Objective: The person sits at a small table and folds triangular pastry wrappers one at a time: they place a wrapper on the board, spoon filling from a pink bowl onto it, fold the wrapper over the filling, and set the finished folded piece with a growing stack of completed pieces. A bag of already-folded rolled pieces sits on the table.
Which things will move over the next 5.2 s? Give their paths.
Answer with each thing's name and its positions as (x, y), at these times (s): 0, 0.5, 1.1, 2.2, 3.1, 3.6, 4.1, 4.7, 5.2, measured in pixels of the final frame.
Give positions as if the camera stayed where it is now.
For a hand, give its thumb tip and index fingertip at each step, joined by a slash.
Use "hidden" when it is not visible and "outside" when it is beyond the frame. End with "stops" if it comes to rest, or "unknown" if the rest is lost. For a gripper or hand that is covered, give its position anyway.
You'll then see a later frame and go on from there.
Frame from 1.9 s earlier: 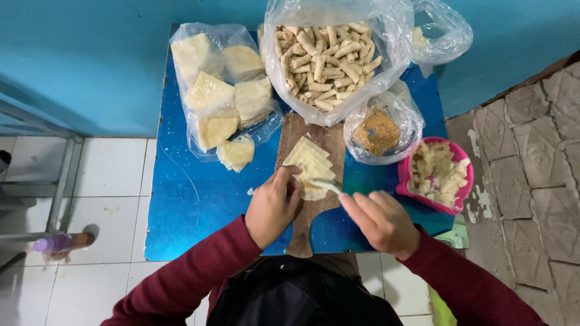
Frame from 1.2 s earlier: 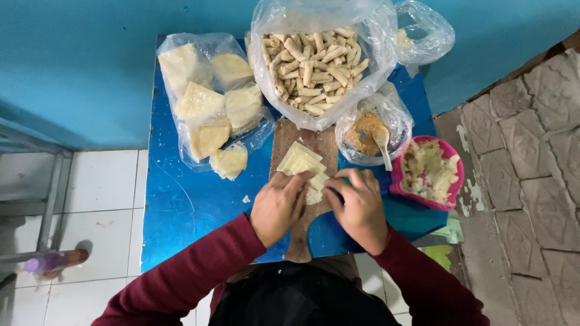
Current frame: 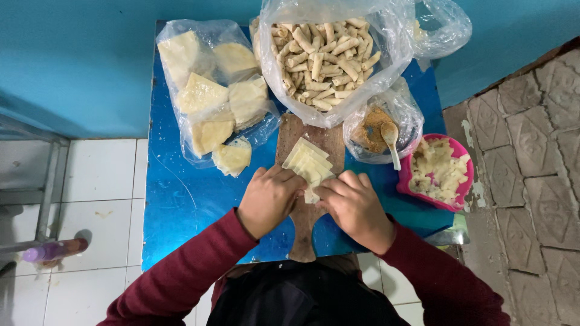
triangular pastry wrapper: (312, 190) (313, 187) (315, 184) (314, 184) (314, 169) (312, 164) (313, 152) hidden hidden
left hand: (299, 193)/(302, 189) (301, 196)/(301, 191) (314, 197)/(301, 186) (307, 196)/(306, 183) (302, 184)/(306, 176) (303, 174)/(307, 169) (297, 180)/(289, 172) stops
right hand: (321, 204)/(318, 190) (327, 200)/(321, 188) (323, 184)/(325, 183) (321, 190)/(319, 184) (322, 173)/(320, 170) (323, 175)/(315, 165) (316, 158)/(318, 147) (373, 138)/(388, 126) (400, 150)/(405, 139)

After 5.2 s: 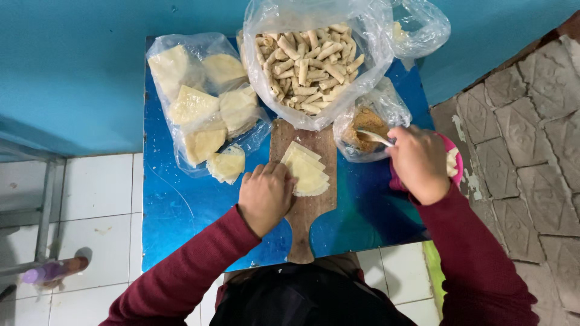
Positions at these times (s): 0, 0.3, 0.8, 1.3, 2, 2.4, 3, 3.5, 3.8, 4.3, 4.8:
small plastic spoon: (375, 138) (376, 140) (382, 135) (333, 168) (326, 174) (379, 133) (375, 142) stops
left hand: (292, 182)/(283, 179) (290, 183)/(284, 182) (293, 185)/(283, 182) (293, 186)/(286, 178) (291, 186)/(289, 173) (291, 188)/(285, 179) (292, 182)/(292, 179) (298, 182)/(294, 178) (290, 179)/(286, 179) (294, 182)/(293, 176) (306, 181)/(302, 171)
right hand: (388, 148)/(392, 137) (390, 135)/(389, 134) (400, 135)/(400, 134) (352, 169)/(350, 165) (347, 177)/(344, 172) (387, 140)/(394, 126) (323, 184)/(327, 181) (322, 186)/(319, 169) (323, 187)/(321, 175) (322, 186)/(321, 176) (323, 179)/(320, 170)

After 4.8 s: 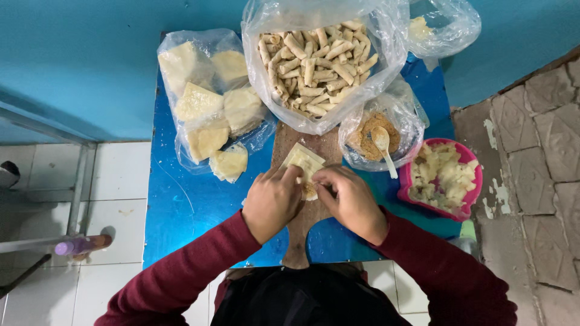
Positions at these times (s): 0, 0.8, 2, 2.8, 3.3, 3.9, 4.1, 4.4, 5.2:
triangular pastry wrapper: (309, 187) (301, 182) (301, 192) (301, 178) (299, 176) (296, 165) (293, 159) (292, 164) hidden
left hand: (300, 188)/(297, 177) (293, 194)/(299, 182) (299, 194)/(292, 190) (294, 182)/(295, 178) (295, 182)/(295, 177) (290, 175)/(289, 171) (286, 181)/(277, 166) (284, 185)/(271, 170) (283, 186)/(272, 179)
right hand: (317, 188)/(315, 178) (304, 183)/(307, 178) (306, 193)/(308, 192) (306, 180)/(307, 178) (305, 177)/(305, 174) (304, 174)/(300, 166) (297, 175)/(296, 162) (294, 169)/(297, 161) (380, 172)/(384, 156)

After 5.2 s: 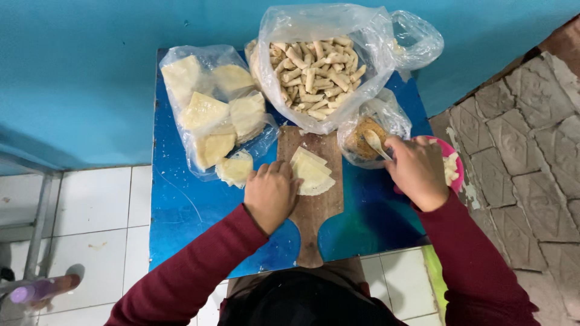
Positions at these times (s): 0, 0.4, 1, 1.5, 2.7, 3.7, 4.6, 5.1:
left hand: (300, 181)/(288, 176) (302, 185)/(287, 178) (303, 183)/(293, 180) (302, 182)/(296, 177) (310, 185)/(314, 166) (308, 182)/(306, 175) stops
right hand: (385, 164)/(388, 147) (393, 149)/(396, 154) (397, 135)/(392, 134) (399, 150)/(392, 149) (342, 178)/(345, 171) (320, 179)/(321, 165) (317, 180)/(320, 174) (319, 179)/(322, 175)

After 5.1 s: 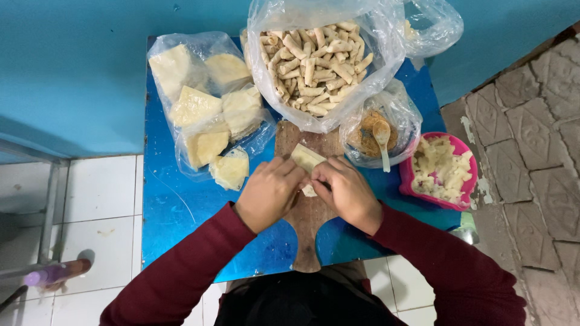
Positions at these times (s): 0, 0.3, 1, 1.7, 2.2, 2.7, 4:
triangular pastry wrapper: (308, 184) (311, 182) (313, 177) (311, 174) (313, 171) (312, 173) (311, 169)
left hand: (297, 191)/(300, 181) (297, 196)/(306, 182) (305, 176)/(303, 176) (310, 175)/(302, 170) (306, 180)/(307, 174) (310, 179)/(305, 172) (304, 176)/(303, 169)
right hand: (315, 183)/(318, 180) (332, 194)/(324, 188) (318, 188)/(319, 171) (318, 180)/(320, 175) (320, 175)/(323, 170) (324, 173)/(318, 168) (320, 172)/(318, 169)

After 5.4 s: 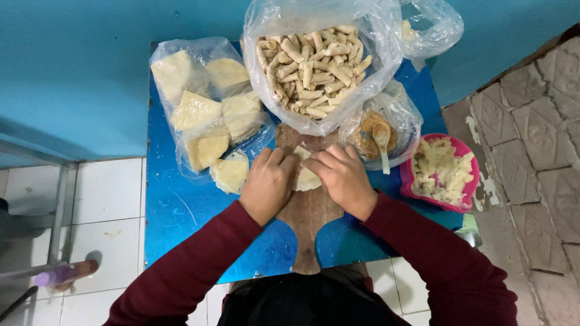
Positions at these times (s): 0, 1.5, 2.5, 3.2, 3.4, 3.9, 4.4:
small plastic spoon: (383, 144) hidden (390, 135) (393, 148) (352, 176) (329, 188) (380, 153)
triangular pastry wrapper: (303, 156) (356, 160) hidden hidden hidden hidden hidden
left hand: (295, 172)/(296, 160) (339, 167)/(340, 154) (298, 182)/(289, 177) (308, 190)/(302, 168) (303, 198)/(298, 170) (287, 196)/(283, 189) (297, 190)/(294, 183)
right hand: (317, 171)/(305, 160) (382, 176)/(389, 161) (407, 129)/(403, 128) (425, 149)/(415, 146) (380, 173)/(371, 169) (356, 191)/(349, 185) (412, 158)/(405, 153)

